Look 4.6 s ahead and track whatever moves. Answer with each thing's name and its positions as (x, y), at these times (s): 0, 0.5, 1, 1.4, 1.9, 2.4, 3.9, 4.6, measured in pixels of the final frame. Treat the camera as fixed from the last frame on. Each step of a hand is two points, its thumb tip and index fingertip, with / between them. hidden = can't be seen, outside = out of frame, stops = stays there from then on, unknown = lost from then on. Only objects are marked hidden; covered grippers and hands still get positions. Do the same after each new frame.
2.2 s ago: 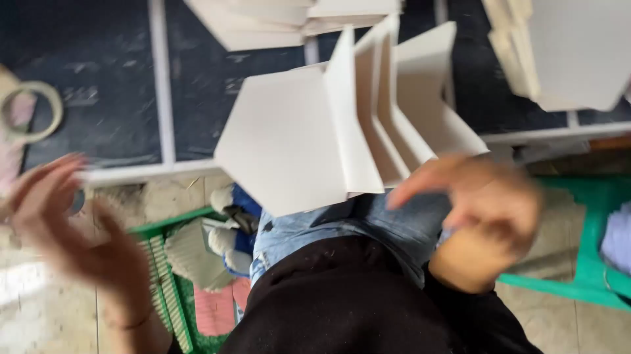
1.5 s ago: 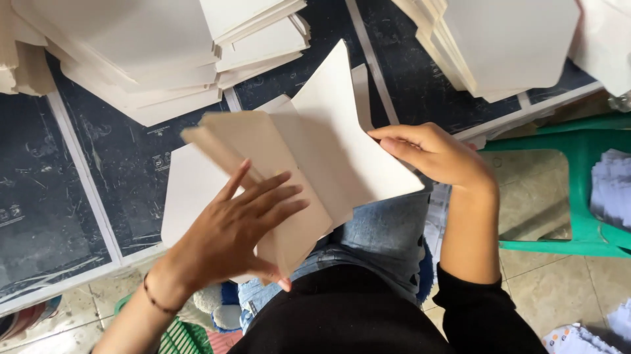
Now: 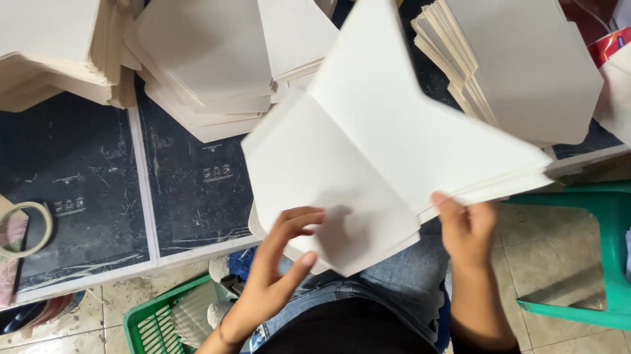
small bunch of cream die-cut card blanks: (370, 157) (242, 37) stops
small bunch of cream die-cut card blanks: (271, 238) (271, 238) (350, 179) (343, 178) (342, 178) (341, 184) (342, 190) (330, 187)
left hand: (314, 251)/(325, 217) (325, 215)/(326, 190) (344, 211)/(346, 184) (346, 209)/(345, 183) (333, 198)/(326, 161) (330, 214)/(357, 203) (339, 217)/(359, 207) (323, 219)/(334, 199)
right hand: (439, 195)/(445, 183) (423, 83)/(433, 52) (407, 174)/(414, 162) (368, 161)/(364, 146) (335, 191)/(328, 158) (394, 179)/(410, 165) (394, 185)/(409, 171) (335, 181)/(337, 140)

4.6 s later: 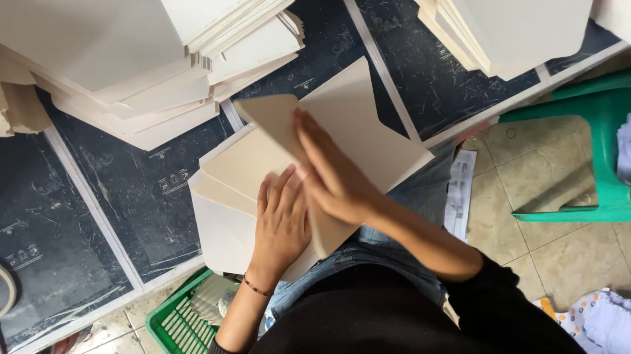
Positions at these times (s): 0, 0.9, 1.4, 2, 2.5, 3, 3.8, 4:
small bunch of cream die-cut card blanks: (301, 172) (295, 175) (296, 184) (262, 204) (269, 211) (323, 167) outside outside
left hand: (303, 205)/(310, 180) (325, 201)/(341, 182) (314, 209)/(323, 193) (301, 202)/(307, 188) (178, 248)/(151, 235) (356, 207)/(355, 152) outside outside
right hand: (303, 166)/(293, 120) (367, 161)/(393, 120) (386, 140)/(391, 134) (291, 188)/(292, 136) (303, 180)/(295, 137) (380, 150)/(359, 137) outside outside

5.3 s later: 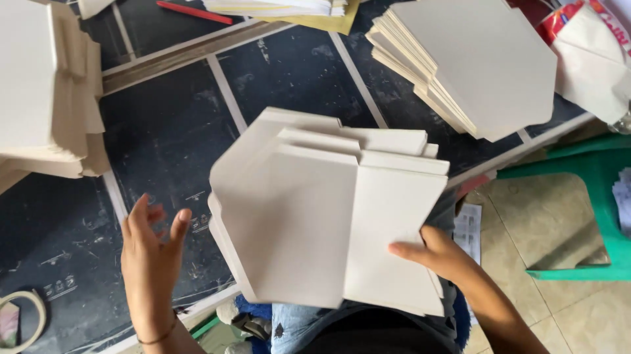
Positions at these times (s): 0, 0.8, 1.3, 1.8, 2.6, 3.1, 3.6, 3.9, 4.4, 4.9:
thick stack of creased cream card blanks: (330, 211) (362, 233) (379, 254) (351, 229) (373, 232) (342, 209) (345, 236) (352, 280) (361, 244) (330, 213)
left hand: (187, 206)/(145, 198) (289, 204)/(260, 174) (303, 232)/(280, 212) (211, 293)/(192, 196) (291, 285)/(201, 192) (281, 267)/(188, 184) (292, 260)/(199, 193) (283, 253)/(218, 187) (291, 245)/(258, 193) (276, 243)/(204, 181)
right hand: (402, 251)/(406, 239) (414, 235)/(399, 212) (418, 270)/(408, 226) (426, 231)/(424, 169) (455, 195)/(437, 136) (416, 196)/(427, 155) (433, 250)/(582, 115) (408, 294)/(434, 129) (412, 262)/(409, 98) (295, 232)/(317, 132)

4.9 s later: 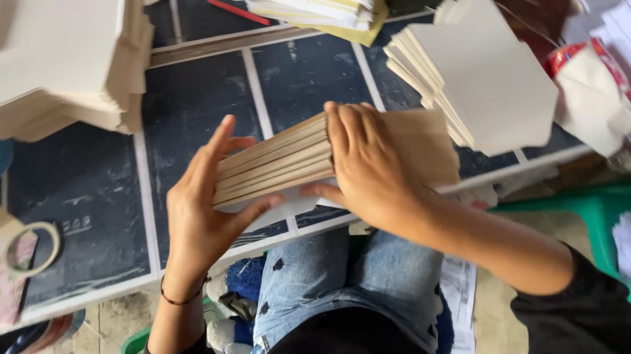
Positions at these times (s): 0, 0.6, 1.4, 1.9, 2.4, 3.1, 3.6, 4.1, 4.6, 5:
thick stack of creased cream card blanks: (330, 157) (323, 155) (320, 148) (321, 145) (322, 145) (328, 151) (328, 147) (328, 152) (341, 175) (327, 161)
left hand: (280, 193)/(232, 121) (327, 185)/(279, 89) (330, 173)/(270, 149) (327, 164)/(277, 141) (330, 157)/(277, 144) (326, 155)/(284, 150) (323, 165)/(285, 145) (331, 160)/(271, 147) (321, 174)/(288, 161) (370, 169)/(365, 100)
right hand: (297, 198)/(330, 107) (316, 133)/(327, 111) (294, 154)/(326, 102) (306, 147)/(324, 96) (332, 120)/(324, 99) (336, 129)/(331, 104) (302, 170)/(329, 101) (398, 211)/(442, 191) (370, 205)/(384, 169) (368, 194)/(390, 157)

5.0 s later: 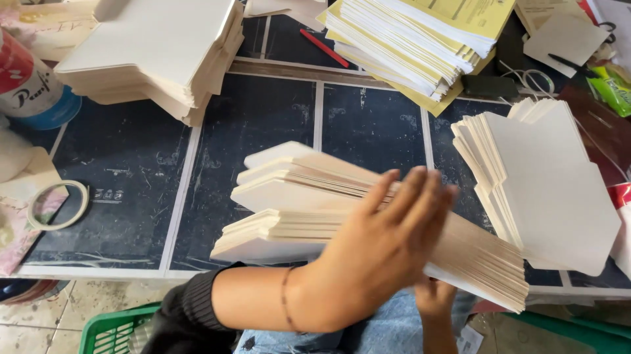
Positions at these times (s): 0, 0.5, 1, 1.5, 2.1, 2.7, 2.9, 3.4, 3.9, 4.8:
thick stack of creased cream card blanks: (375, 221) (368, 228) (327, 213) (264, 190) (330, 206) (373, 207) (372, 221) (378, 210) (372, 207) (377, 201)
left hand: (427, 253)/(451, 188) (407, 271)/(408, 205) (356, 257)/(341, 174) (210, 225)/(159, 163) (271, 245)/(277, 234) (287, 294)/(263, 205) (309, 261)/(278, 184) (299, 269)/(304, 179) (278, 183)/(327, 147) (342, 186)/(351, 167)
right hand: (400, 265)/(434, 234) (384, 283)/(409, 253) (397, 277)/(426, 244) (273, 234)/(279, 209) (399, 272)/(421, 223) (396, 230)/(412, 183) (397, 263)/(411, 197) (361, 238)/(374, 214) (350, 215)/(348, 206) (353, 223)/(352, 215)

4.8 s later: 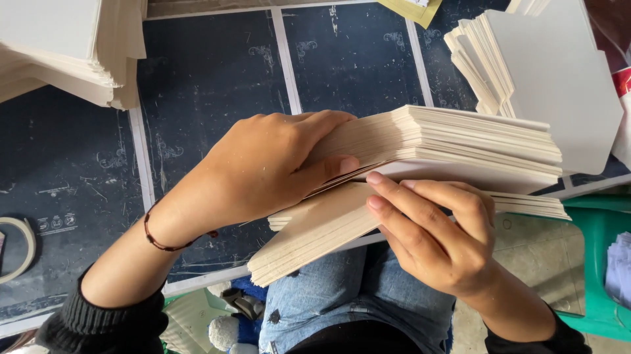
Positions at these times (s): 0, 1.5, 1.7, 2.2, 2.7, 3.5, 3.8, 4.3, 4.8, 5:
thick stack of creased cream card blanks: (399, 172) (389, 137) (393, 133) (396, 134) (394, 134) (399, 136) (405, 150) (417, 165) (409, 168) (407, 168)
left hand: (352, 162)/(352, 128) (334, 133)/(354, 138) (330, 146)/(342, 149) (336, 153)/(344, 149) (342, 145)/(342, 146) (338, 149)/(342, 151) (345, 159)/(343, 160) (353, 165)/(348, 166) (351, 165)/(349, 164) (347, 161)/(344, 161)
right hand: (376, 206)/(373, 197) (383, 201)/(378, 192) (384, 200)/(380, 190) (380, 196)/(380, 184) (375, 194)/(374, 162) (385, 204)/(378, 185) (364, 223)/(389, 197) (376, 235)/(395, 212) (390, 246)/(397, 218) (389, 263)/(396, 227)

